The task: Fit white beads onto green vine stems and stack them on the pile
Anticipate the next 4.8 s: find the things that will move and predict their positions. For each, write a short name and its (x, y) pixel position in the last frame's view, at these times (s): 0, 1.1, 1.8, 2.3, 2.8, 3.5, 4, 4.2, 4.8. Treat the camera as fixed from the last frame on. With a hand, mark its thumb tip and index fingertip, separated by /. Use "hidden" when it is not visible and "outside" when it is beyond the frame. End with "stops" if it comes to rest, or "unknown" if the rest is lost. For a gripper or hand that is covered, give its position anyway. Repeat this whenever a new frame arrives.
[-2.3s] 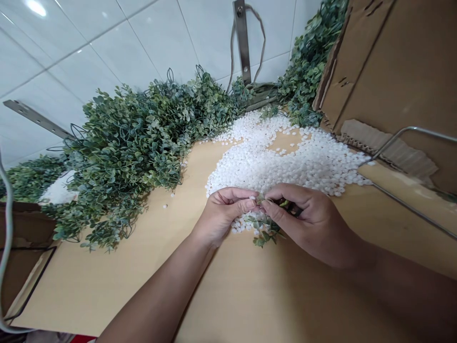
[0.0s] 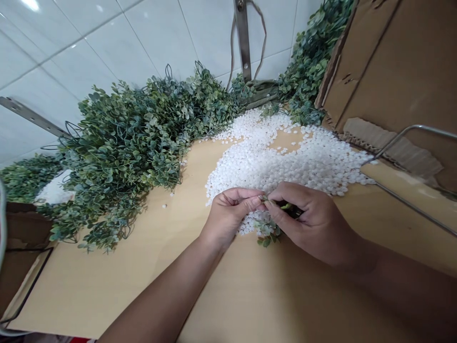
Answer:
green vine sprig with white beads: (272, 220) (274, 215) (273, 206) (274, 213) (276, 211) (289, 206) (288, 219) (290, 217) (285, 214)
left hand: (268, 199)/(262, 196) (268, 195)/(263, 189) (270, 202)/(264, 195) (259, 197)/(258, 194) (262, 201)/(260, 199) (226, 220)/(229, 217) (227, 209)/(235, 211) (235, 208)/(237, 209) (265, 207)/(260, 199)
right hand: (271, 203)/(271, 217) (268, 195)/(270, 203) (261, 212)/(265, 204) (267, 204)/(274, 216) (268, 201)/(281, 214) (273, 198)/(280, 214) (268, 208)/(291, 226) (268, 207)/(294, 225) (266, 206)/(282, 223)

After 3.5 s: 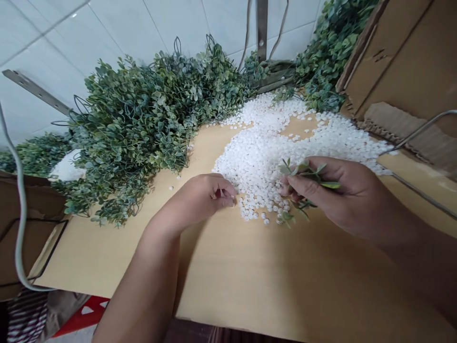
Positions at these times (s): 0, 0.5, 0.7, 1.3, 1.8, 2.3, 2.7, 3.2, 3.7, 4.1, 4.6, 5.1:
green vine sprig with white beads: (301, 189) (299, 201) (301, 199) (296, 197) (292, 196) (292, 195) (291, 196) (290, 196) (289, 197) stops
small white bead: hidden hidden hidden hidden (262, 176) (267, 181) (270, 182) (270, 183) (271, 187) (274, 189) (270, 182) (270, 185)
left hand: (233, 202)/(236, 200) (233, 192)/(241, 195) (243, 191)/(244, 192) (276, 189)/(270, 182) (271, 179)/(264, 174) (277, 184)/(270, 180) (279, 186)/(272, 182) (279, 186)/(274, 181) (283, 188)/(274, 186) stops
right hand: (285, 180)/(291, 196) (279, 189)/(302, 208) (279, 189)/(304, 207) (277, 188)/(292, 206) (275, 187)/(293, 204) (278, 187)/(288, 202) (278, 189)/(286, 203) (278, 189)/(289, 203) (277, 191)/(290, 205) (275, 196)/(291, 208) (275, 192)/(282, 202) (275, 193)/(286, 201)

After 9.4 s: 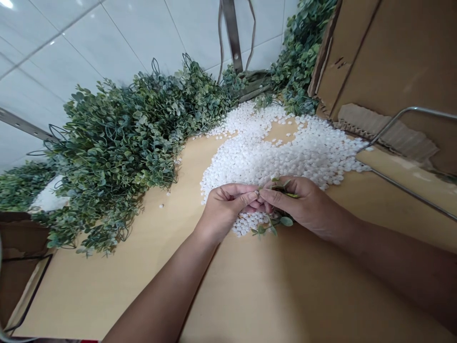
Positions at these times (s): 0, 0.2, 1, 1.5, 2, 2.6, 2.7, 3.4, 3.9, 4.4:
green vine sprig with white beads: (274, 209) (273, 209) (275, 211) (277, 207) (278, 209) (280, 204) (279, 204) (279, 206) (280, 204) (285, 205)
left hand: (264, 194)/(262, 194) (264, 194)/(261, 194) (272, 196)/(263, 199) (267, 194)/(265, 196) (277, 194)/(267, 196) (265, 189)/(263, 185) (265, 189)/(262, 187) (274, 194)/(265, 191) (274, 194)/(266, 193) (277, 197)/(268, 185)
right hand: (258, 199)/(265, 207) (256, 200)/(265, 207) (260, 198)/(271, 212) (256, 198)/(276, 210) (263, 198)/(273, 208) (264, 190)/(276, 204) (262, 192)/(275, 204) (266, 193)/(270, 206) (264, 197)/(267, 208) (263, 196)/(283, 209)

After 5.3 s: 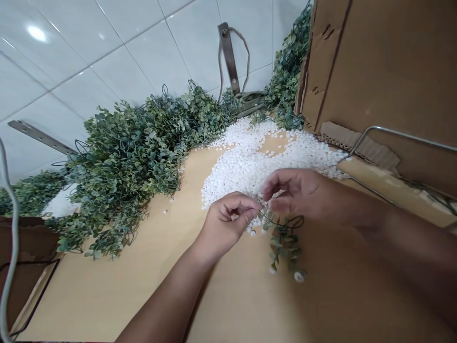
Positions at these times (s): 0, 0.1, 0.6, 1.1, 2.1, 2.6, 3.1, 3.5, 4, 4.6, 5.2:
green vine sprig with white beads: (283, 240) (278, 238) (292, 222) (280, 235) (274, 232) (275, 234) (276, 234) (276, 234) (275, 236) (273, 237) (271, 229)
small white bead: hidden hidden hidden hidden (252, 204) (252, 204) (253, 206) (254, 206) (254, 207) (255, 208) (256, 196)
left hand: (263, 210)/(263, 210) (262, 207)/(259, 203) (242, 209)/(245, 207) (240, 203)/(241, 203) (259, 206)/(257, 204) (259, 208)/(255, 203) (263, 210)/(258, 205) (263, 210)/(258, 206) (262, 210)/(257, 207) (263, 213)/(258, 209) (262, 200)/(257, 194)
right hand: (269, 207)/(267, 199) (258, 218)/(257, 207) (263, 196)/(274, 210) (262, 205)/(274, 218) (260, 207)/(271, 219) (261, 208)/(270, 219) (262, 210)/(269, 219) (263, 210)/(269, 219) (259, 211)/(267, 220) (257, 211)/(263, 220) (258, 199)/(262, 210)

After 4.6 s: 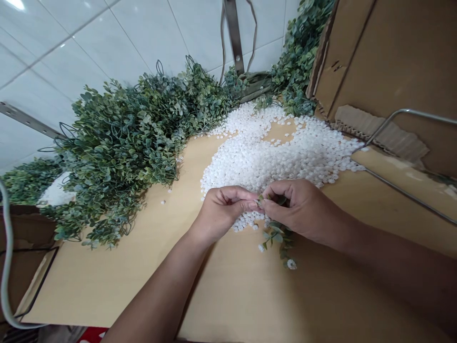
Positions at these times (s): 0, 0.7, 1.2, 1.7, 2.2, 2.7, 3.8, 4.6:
green leafy vine sprig: hidden hidden hidden hidden (197, 116) (228, 121) (292, 196) (304, 208)
small white bead: (258, 201) (260, 188) hidden hidden hidden hidden hidden hidden
left hand: (268, 207)/(263, 202) (268, 193)/(262, 186) (261, 197)/(271, 194) (261, 191)/(271, 187) (259, 192)/(268, 190) (241, 176)/(226, 151) (271, 208)/(278, 211) (269, 197)/(281, 197)
right hand: (261, 204)/(266, 214) (263, 192)/(266, 203) unknown

